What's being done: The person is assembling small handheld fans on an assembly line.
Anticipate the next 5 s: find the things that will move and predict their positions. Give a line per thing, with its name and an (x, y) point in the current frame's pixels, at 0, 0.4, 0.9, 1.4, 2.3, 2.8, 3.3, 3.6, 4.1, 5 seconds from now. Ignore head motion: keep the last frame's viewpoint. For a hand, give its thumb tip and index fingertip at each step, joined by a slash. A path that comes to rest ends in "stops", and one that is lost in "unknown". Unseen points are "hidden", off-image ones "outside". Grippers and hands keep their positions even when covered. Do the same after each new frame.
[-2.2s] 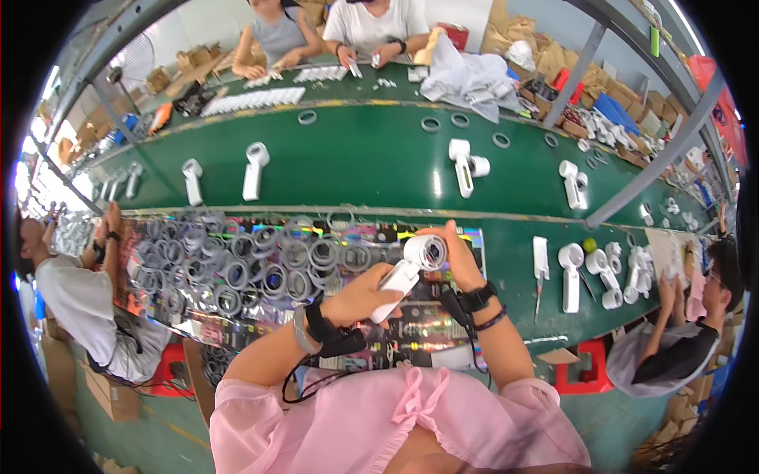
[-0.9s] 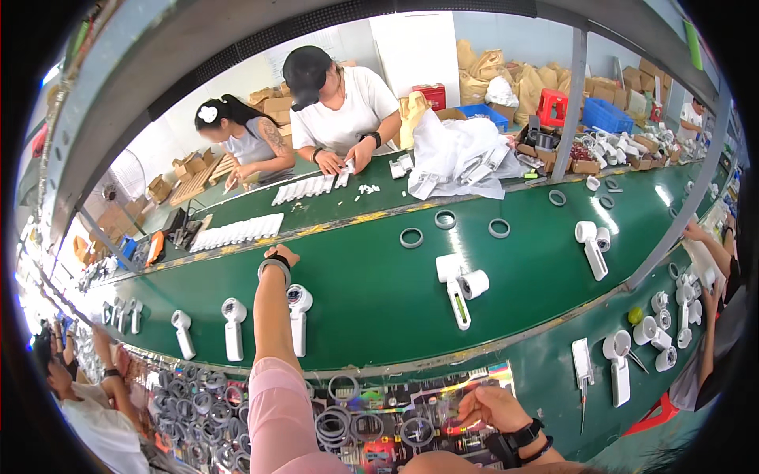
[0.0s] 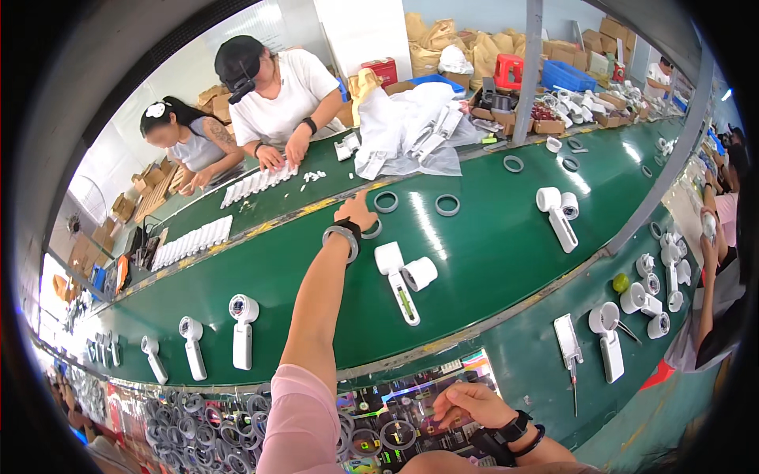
white handheld fan: (400, 280) (400, 280) (400, 280) (400, 280) (400, 280) (400, 280) (400, 280) (400, 280) (400, 280) (321, 307)
gray plastic ring: (369, 226) (377, 236) (268, 364) (243, 428) hidden hidden hidden hidden hidden hidden
gray plastic ring: (385, 201) (382, 215) (274, 339) (255, 434) hidden hidden hidden hidden hidden hidden
gray plastic ring: (447, 205) (447, 205) (447, 205) (447, 205) (447, 205) (532, 167) (513, 188) (548, 228) (300, 462) hidden
left hand: (372, 214)/(364, 197) (371, 229)/(375, 218) (280, 321)/(285, 306) (236, 416)/(233, 399) (411, 230)/(410, 216) (468, 182)/(475, 166) (459, 190)/(456, 191) (453, 228)/(451, 220) (263, 426)/(262, 417) (331, 308)/(305, 300)
right hand: (452, 392)/(438, 404) (451, 392)/(437, 405) (450, 378)/(439, 395) (456, 374)/(444, 387) (425, 391)/(417, 402) (415, 419)/(417, 421) (413, 418)/(418, 419) (415, 410)/(414, 413) (423, 398)/(417, 405) (438, 392)/(431, 402)

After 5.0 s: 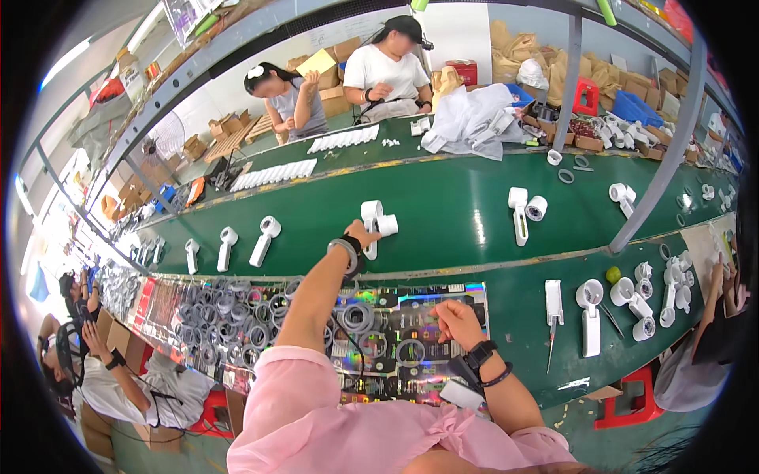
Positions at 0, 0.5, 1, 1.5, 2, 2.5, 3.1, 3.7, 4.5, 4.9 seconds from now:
white handheld fan: (374, 226) (365, 273) (352, 340) (361, 367) (374, 380) (386, 378) (370, 283) (341, 228) (324, 232) (324, 232)
white handheld fan: (521, 214) (521, 214) (521, 214) (521, 214) (521, 214) (521, 214) (521, 214) (521, 214) (469, 216) (477, 258)
left hand: (379, 237)/(360, 229) (368, 289)/(376, 274) (373, 365)/(352, 318) (371, 393)/(372, 346) (374, 402)/(383, 360) (387, 398)/(395, 368) (354, 287)/(369, 291) (330, 231)/(326, 241) (461, 228)/(446, 222) (440, 264)/(444, 265)
right hand: (440, 307)/(433, 317) (421, 315)/(431, 281) (369, 345)/(372, 306) (356, 328)/(353, 319) (382, 318)/(379, 326) (391, 320)/(392, 341) (461, 290)/(448, 302) (450, 294)/(442, 301) (446, 294)/(439, 302) (469, 281)/(465, 275)

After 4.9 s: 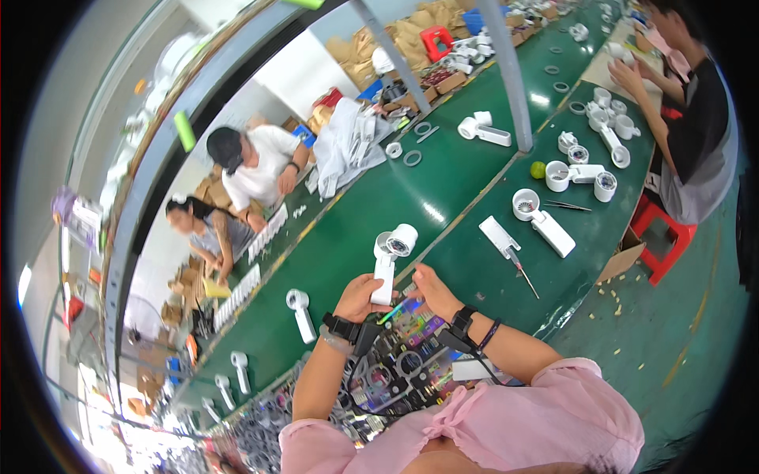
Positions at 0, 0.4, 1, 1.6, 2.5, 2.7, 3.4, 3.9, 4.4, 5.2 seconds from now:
white handheld fan: (388, 261) (349, 346) (343, 392) (329, 425) (363, 415) (352, 413) (343, 420) (357, 411) (326, 426) (343, 427)
left hand: (381, 280)/(388, 278) (401, 361)/(372, 323) (407, 376)/(369, 344) (385, 382)/(363, 362) (418, 395)/(402, 369) (401, 395)/(390, 369) (387, 404)/(392, 376) (401, 397)/(392, 373) (352, 413)/(380, 400) (363, 408)/(388, 403)
right hand: (414, 277)/(414, 272) (410, 287)/(391, 273) (374, 325)/(364, 322) (347, 365)/(333, 357) (371, 358)/(377, 363) (361, 347)/(372, 357) (358, 368)/(364, 371) (368, 354)/(370, 358) (369, 389)/(353, 364) (374, 379)/(370, 356)

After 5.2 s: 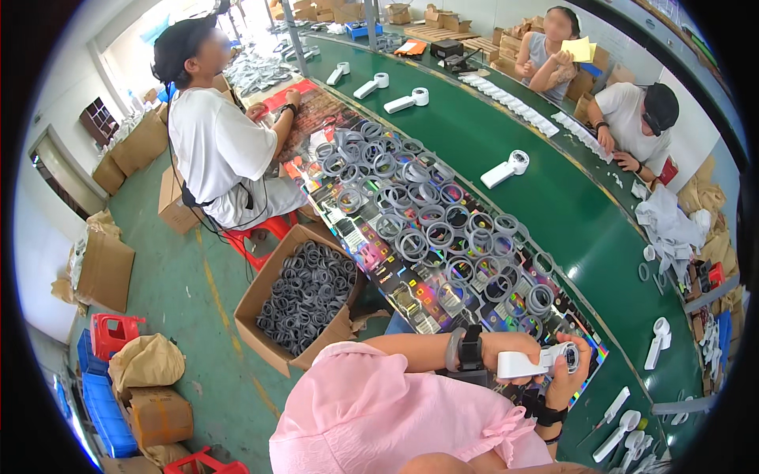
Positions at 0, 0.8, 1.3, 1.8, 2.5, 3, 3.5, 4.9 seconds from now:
white handheld fan: (540, 361) (543, 357) (544, 359) (543, 356) (545, 358) (556, 334) (553, 352) (536, 358)
left hand: (540, 358)/(541, 377) (533, 367)/(554, 356) (532, 371)/(555, 345) (532, 370)/(550, 345) (570, 319)/(573, 319) (559, 317)/(568, 293) (565, 321)/(574, 306) (562, 316)/(566, 336)
right hand: (561, 357)/(572, 339) (580, 363)/(586, 326) (589, 355)/(581, 333) (560, 367)/(587, 337) (579, 335)/(579, 326) (583, 326)/(588, 323) (589, 332)/(594, 329) (579, 338)/(569, 313)

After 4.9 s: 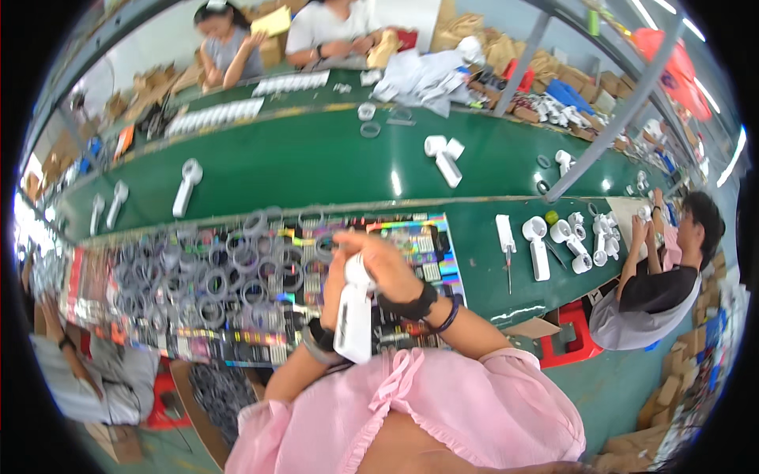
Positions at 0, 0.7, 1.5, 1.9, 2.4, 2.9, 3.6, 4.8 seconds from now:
white handheld fan: (356, 302) (356, 315) (358, 315) (374, 318) (367, 313) (363, 316) (367, 314) (322, 204)
left hand: (341, 252)/(366, 259) (358, 259)/(384, 275) (346, 264)/(379, 270) (359, 266)/(387, 271) (350, 266)/(376, 265) (352, 263)/(382, 267) (356, 274)/(387, 278) (308, 220)/(315, 226)
right hand: (366, 254)/(342, 244) (389, 310)/(376, 263) (382, 307)/(375, 264) (366, 256)/(349, 260) (369, 235)/(345, 269) (412, 238)/(360, 259) (403, 247)/(373, 261) (417, 240)/(406, 252)

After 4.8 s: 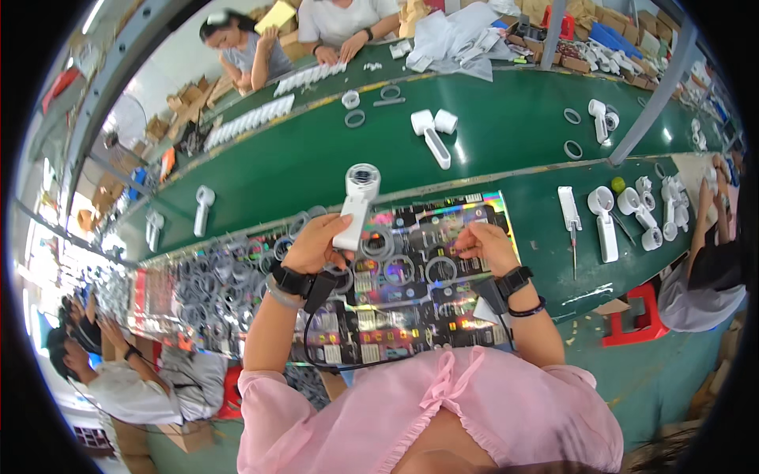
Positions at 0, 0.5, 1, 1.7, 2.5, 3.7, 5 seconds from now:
white handheld fan: (356, 205) (328, 166) (299, 173) stops
gray plastic ring: (355, 118) (355, 118) (355, 118) (355, 118) (341, 113) (623, 225) (507, 254)
gray plastic ring: (390, 92) (390, 92) (390, 92) (390, 92) (356, 104) (617, 228) (511, 250)
gray plastic strip: (389, 102) (389, 102) (389, 102) (389, 102) hidden (604, 219) (600, 269)
left hand: (348, 219)/(359, 223) (326, 171)/(330, 184) (321, 138)/(316, 141) (352, 117)/(352, 117) (336, 121)/(332, 120) (581, 210)/(576, 205) (465, 227)/(459, 219)
right hand: (473, 224)/(462, 237) (465, 235)/(455, 248) (463, 243)/(455, 253) (468, 254)/(460, 260) (468, 253)/(460, 259) (447, 240)/(440, 249) (466, 237)/(458, 243)

